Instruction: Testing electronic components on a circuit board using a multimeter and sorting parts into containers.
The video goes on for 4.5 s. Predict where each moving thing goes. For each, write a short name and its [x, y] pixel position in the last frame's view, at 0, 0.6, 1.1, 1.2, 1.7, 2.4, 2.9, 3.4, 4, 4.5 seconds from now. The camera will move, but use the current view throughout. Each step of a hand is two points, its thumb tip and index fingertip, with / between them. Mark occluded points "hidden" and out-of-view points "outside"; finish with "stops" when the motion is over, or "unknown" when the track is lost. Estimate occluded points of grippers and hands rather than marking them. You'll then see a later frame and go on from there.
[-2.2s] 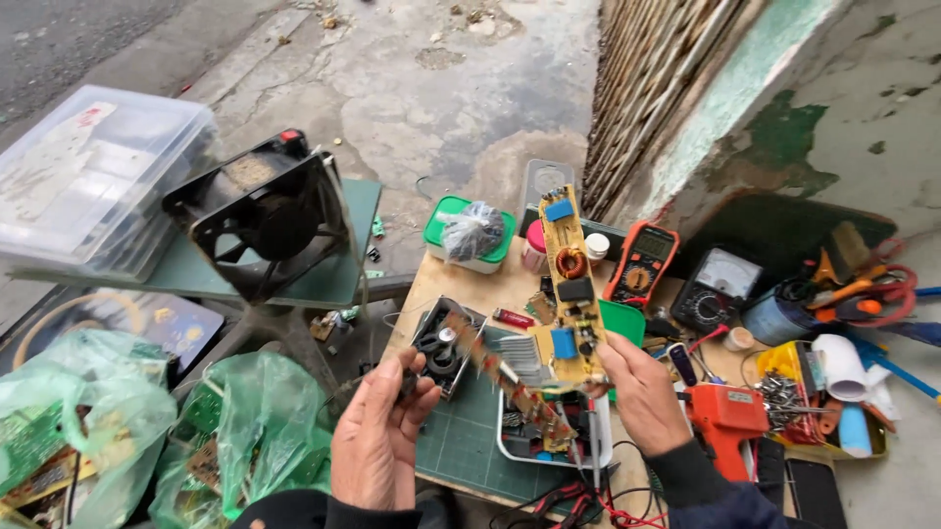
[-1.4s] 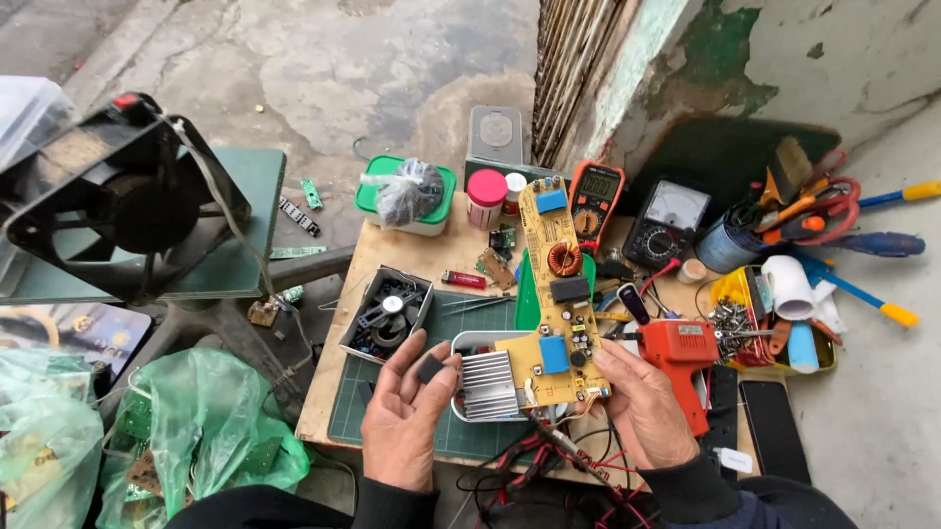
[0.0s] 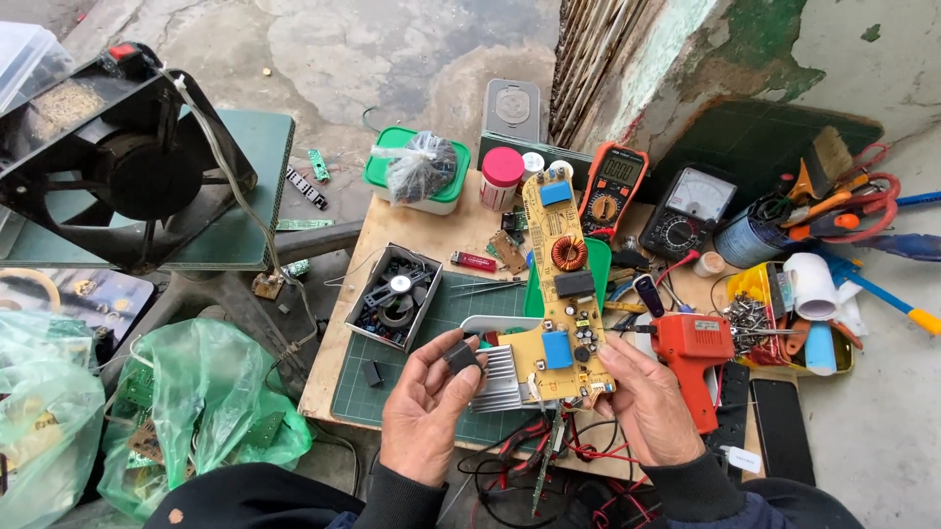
yellow circuit board with heatsink: [562, 301] [562, 302] [561, 300] [562, 300] [558, 301] [556, 301] [557, 301] [542, 308] [479, 326] [483, 339]
small black box capacitor: [460, 357] [460, 358] [451, 356] [440, 354] [433, 380] [436, 380] [431, 378] [450, 388] hidden hidden
narrow wired control board: [548, 456] [539, 456] [543, 459] [543, 459] [540, 458] [540, 456] [540, 457] [537, 458] [492, 440] [495, 454]
left hand: [473, 373]/[460, 335] [472, 374]/[462, 339] [462, 369]/[452, 336] [448, 365]/[439, 336] [424, 358]/[421, 342] [428, 357]/[426, 342] [423, 357]/[418, 341] [448, 361]/[450, 354] [484, 342]/[475, 332] [476, 356]/[484, 339]
right hand: [605, 354]/[605, 329] [605, 355]/[604, 330] [604, 354]/[600, 329] [604, 353]/[600, 328] [601, 354]/[597, 330] [598, 354]/[592, 330] [599, 353]/[591, 330] [583, 365]/[586, 341] [522, 401]/[520, 368] [513, 397]/[526, 372]

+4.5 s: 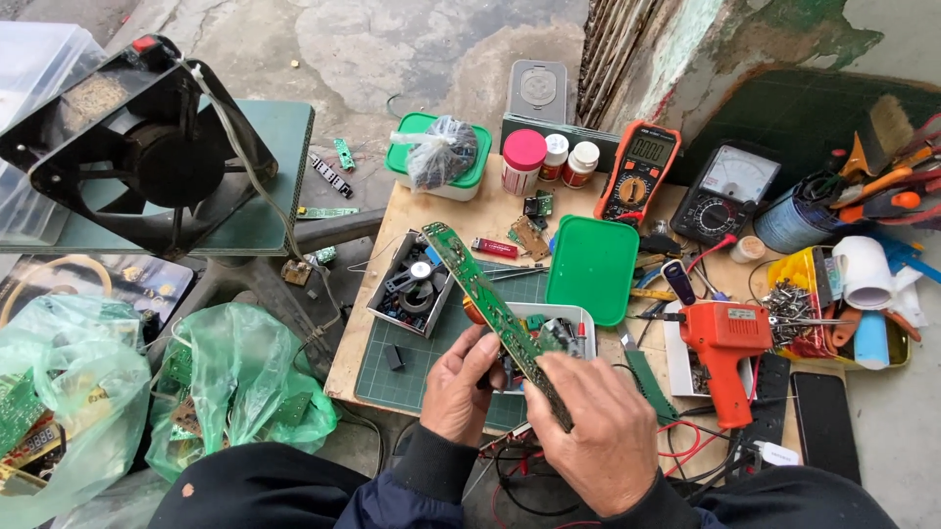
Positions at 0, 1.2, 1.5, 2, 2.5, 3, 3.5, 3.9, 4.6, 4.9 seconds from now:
yellow circuit board with heatsink: [500, 323] [522, 335] [523, 336] [527, 335] [532, 334] [552, 339] [572, 344] [606, 330] [697, 304] [725, 297]
small black box capacitor: hidden hidden hidden [513, 387] [517, 388] [517, 390] [503, 385] [454, 411] [462, 401] [465, 397]
narrow wired control board: [509, 438] hidden hidden hidden [552, 457] [575, 476] [568, 463] [553, 448] [577, 441] [599, 426]
left hand: [493, 340]/[502, 323] [503, 359]/[530, 343] [505, 359]/[532, 344] [510, 362]/[531, 346] [515, 360]/[535, 352] [511, 350]/[543, 336] [489, 347]/[519, 329] [447, 374]/[466, 365] [539, 471]/[521, 439] [534, 456]/[526, 433]
right hand: [528, 382]/[542, 357] [522, 399]/[556, 343] [524, 399]/[557, 344] [530, 399]/[547, 351] [536, 399]/[548, 348] [574, 377]/[556, 343] [615, 413]/[588, 361] [646, 341]/[586, 326] [735, 324]/[656, 292] [761, 317]/[689, 285]

